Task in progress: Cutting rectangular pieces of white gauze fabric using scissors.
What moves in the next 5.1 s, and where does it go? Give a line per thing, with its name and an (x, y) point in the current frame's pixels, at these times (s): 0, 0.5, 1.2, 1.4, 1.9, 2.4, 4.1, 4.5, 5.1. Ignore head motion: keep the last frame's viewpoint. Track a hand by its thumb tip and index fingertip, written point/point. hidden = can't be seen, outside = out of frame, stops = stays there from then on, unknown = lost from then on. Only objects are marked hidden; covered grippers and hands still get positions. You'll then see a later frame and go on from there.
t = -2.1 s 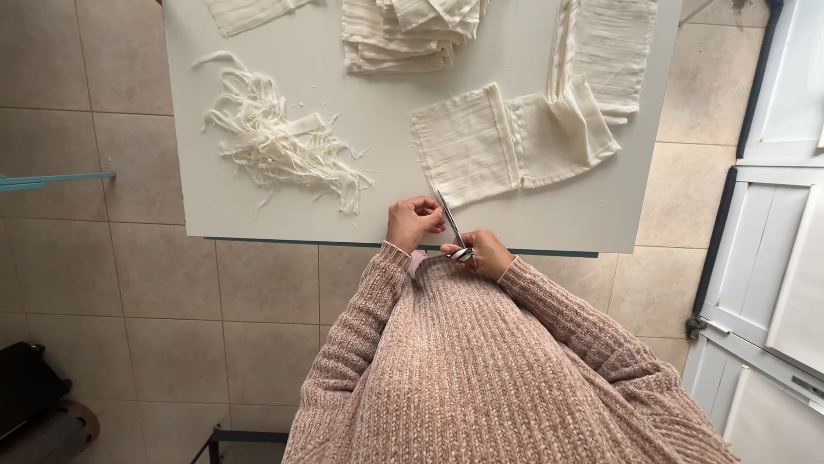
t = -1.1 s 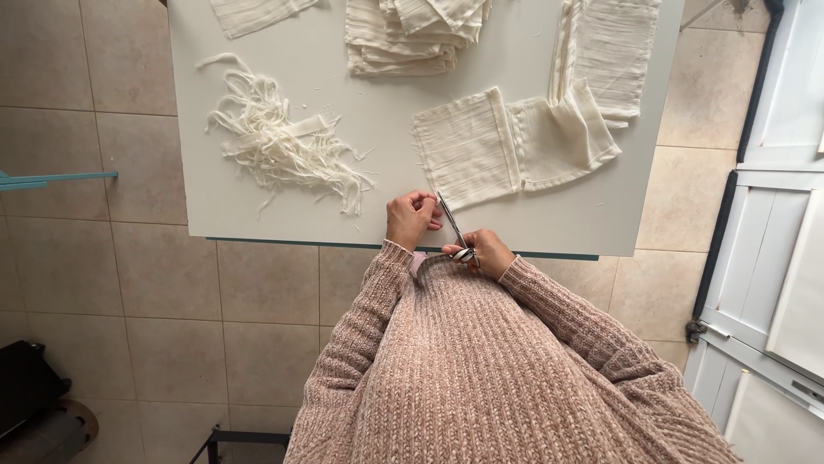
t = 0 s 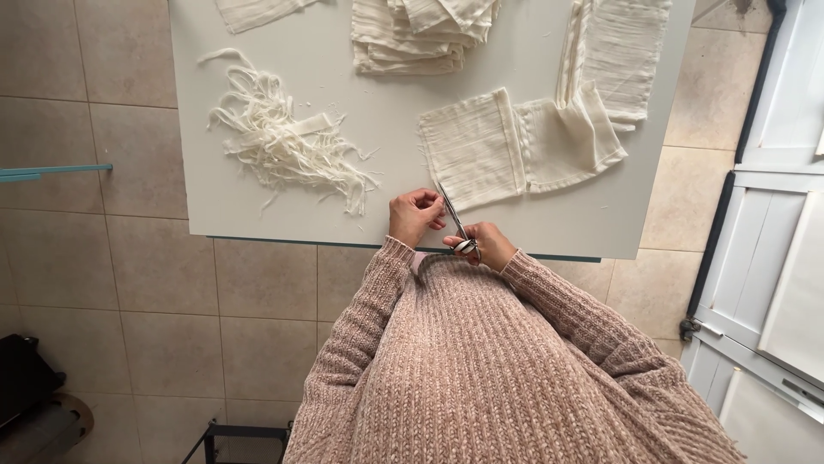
metal scissors: (458, 226) (454, 216) (449, 200) (449, 199) (447, 186) (443, 178) (584, 202) (616, 214) (551, 206)
white gauze rectangle: (472, 151) (472, 149) (473, 148) (472, 149) (473, 147) (472, 146) (480, 156) (464, 19) outside
left hand: (440, 201)/(442, 203) (439, 202)/(440, 203) (441, 205)/(440, 206) (443, 205)/(440, 207) (440, 209)/(441, 206) (440, 208)/(440, 210) (474, 124)/(453, 86) outside (561, 123)/(556, 107)
right hand: (444, 241)/(456, 253) (438, 230)/(451, 244) (436, 215)/(448, 230) (436, 214)/(449, 227) (437, 201)/(448, 213) (431, 193)/(444, 206) (556, 203)/(555, 221) (594, 210)/(589, 224) (552, 212)/(553, 194)

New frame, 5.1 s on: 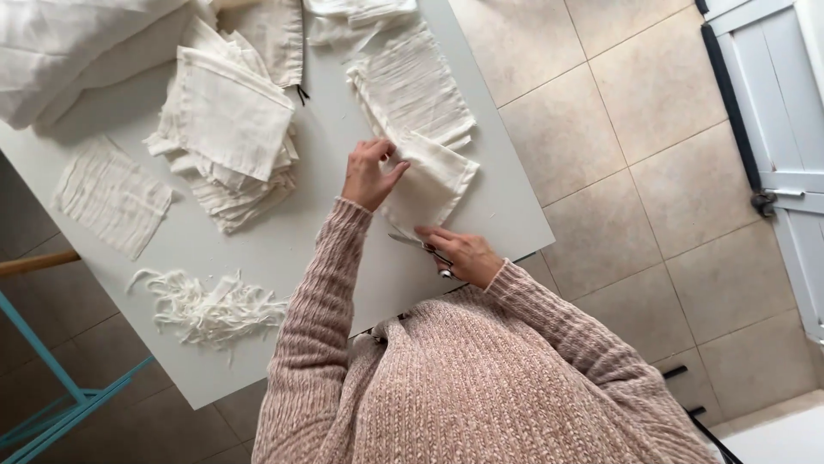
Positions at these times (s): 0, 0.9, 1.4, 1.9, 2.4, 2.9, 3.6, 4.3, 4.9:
metal scissors: (429, 251) (431, 233) (417, 276) (423, 301) (420, 292) (417, 290) (403, 288) (390, 283) (377, 280)
white gauze rectangle: (426, 184) (396, 214) (389, 217) (385, 221) (382, 221) (382, 221) (382, 224) stops
left hand: (409, 165)/(396, 156) (369, 251)/(365, 243) (395, 271)/(399, 272) (386, 280)/(389, 279) (386, 282)/(389, 281) (386, 284)/(390, 283) (387, 285)/(389, 284) stops
right hand: (433, 255)/(425, 240) (425, 243)/(413, 230) (416, 286)/(403, 261) (422, 321)/(436, 324) (420, 311)/(434, 311) (417, 314)/(432, 314) (404, 312)/(422, 310) (392, 304)/(408, 304) (380, 300)/(397, 300)

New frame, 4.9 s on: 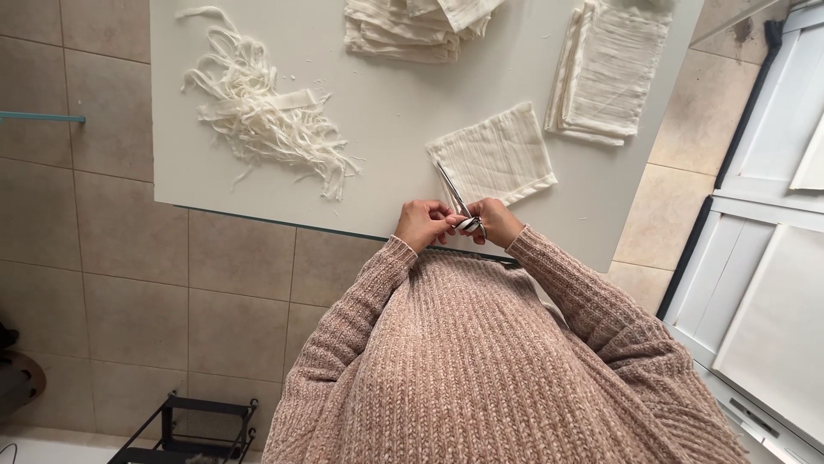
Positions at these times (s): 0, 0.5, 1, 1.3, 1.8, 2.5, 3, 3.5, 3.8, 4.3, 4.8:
metal scissors: (461, 205) (455, 192) (451, 184) (478, 186) (526, 202) (526, 224) (474, 246) (474, 250) (473, 244) (471, 238) (467, 228)
thin trimmed gauze strip: hidden hidden (437, 178) (404, 169) hidden hidden hidden hidden hidden hidden hidden
left hand: (453, 220)/(452, 220) (449, 221)/(450, 221) (453, 223)/(450, 225) (381, 185)/(381, 181) (448, 181)/(466, 168) (423, 211)/(436, 203) (450, 212)/(452, 213) (459, 216)/(458, 218) stops
right hand: (450, 224)/(465, 234) (446, 214)/(459, 223) (442, 203)/(459, 213) (458, 197)/(466, 201) (514, 207)/(515, 204) (502, 232)/(513, 227) (462, 263)/(468, 270) (459, 267)/(469, 278) (458, 263)/(468, 274) (458, 255)/(469, 267) (455, 246)/(464, 258)

